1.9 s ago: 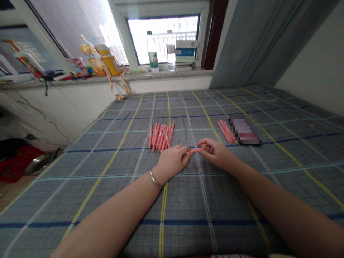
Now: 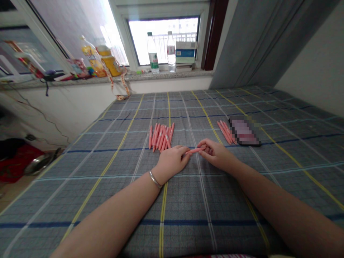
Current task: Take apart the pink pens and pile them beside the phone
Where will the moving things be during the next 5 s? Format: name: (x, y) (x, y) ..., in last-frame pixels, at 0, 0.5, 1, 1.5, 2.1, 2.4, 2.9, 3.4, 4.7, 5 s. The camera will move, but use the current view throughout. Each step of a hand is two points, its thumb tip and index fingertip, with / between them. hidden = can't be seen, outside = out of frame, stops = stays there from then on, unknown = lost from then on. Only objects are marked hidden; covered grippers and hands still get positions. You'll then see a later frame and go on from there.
right hand: (200, 152)/(198, 149) (200, 148)/(203, 155) (200, 152)/(198, 148) (200, 149)/(200, 153) (200, 149)/(201, 153) (199, 150)/(199, 152) (200, 149)/(205, 157) (200, 151)/(197, 152) (199, 151)/(205, 158) (199, 150)/(202, 158)

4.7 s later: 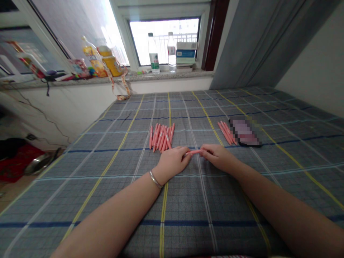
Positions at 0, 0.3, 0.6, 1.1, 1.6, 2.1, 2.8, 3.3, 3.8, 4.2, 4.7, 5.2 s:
right hand: (200, 151)/(206, 158) (200, 151)/(203, 158) (200, 153)/(198, 153) (198, 152)/(199, 157) (200, 153)/(199, 151) (201, 150)/(202, 156) (200, 150)/(203, 156) (199, 152)/(198, 150) (199, 151)/(201, 154) (200, 151)/(205, 158) stops

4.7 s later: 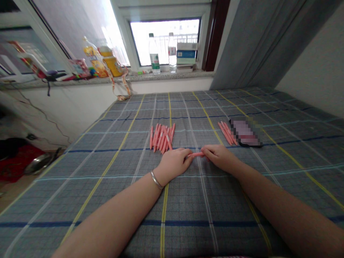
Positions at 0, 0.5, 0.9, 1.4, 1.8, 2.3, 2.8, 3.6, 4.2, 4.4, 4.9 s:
right hand: (201, 150)/(205, 159) (202, 150)/(206, 158) (200, 152)/(199, 150) (201, 150)/(207, 159) (202, 152)/(199, 147) (202, 149)/(207, 158) (202, 153)/(199, 149) (201, 153)/(198, 147) (201, 151)/(203, 157) (201, 154)/(199, 149) (201, 151)/(206, 159)

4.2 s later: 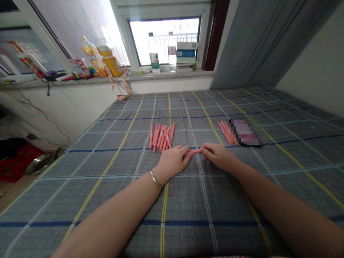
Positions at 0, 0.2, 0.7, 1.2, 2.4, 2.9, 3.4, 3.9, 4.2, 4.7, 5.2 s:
right hand: (201, 150)/(203, 156) (201, 153)/(199, 149) (201, 151)/(205, 158) (201, 152)/(199, 151) (199, 151)/(201, 156) (200, 151)/(199, 154) (200, 151)/(204, 157) (200, 150)/(205, 157) (200, 151)/(202, 155) (201, 151)/(209, 159) (201, 152)/(204, 158)

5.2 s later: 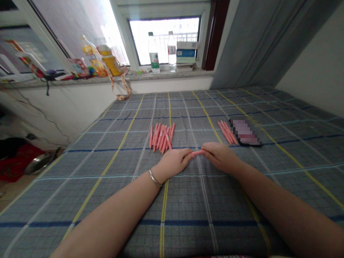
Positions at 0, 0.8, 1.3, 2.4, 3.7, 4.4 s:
pink pen: (197, 153) (196, 154) (196, 153) (195, 142) (205, 151) (204, 153)
left hand: (194, 156)/(191, 159) (194, 157)/(192, 161) (195, 156)/(189, 153) (195, 153)/(195, 156) (192, 151)/(199, 154) (193, 151)/(199, 154)
right hand: (201, 152)/(204, 157) (199, 154)/(204, 160) (200, 150)/(206, 159) (196, 154)/(194, 154) (227, 128)/(225, 138) (221, 129)/(223, 138)

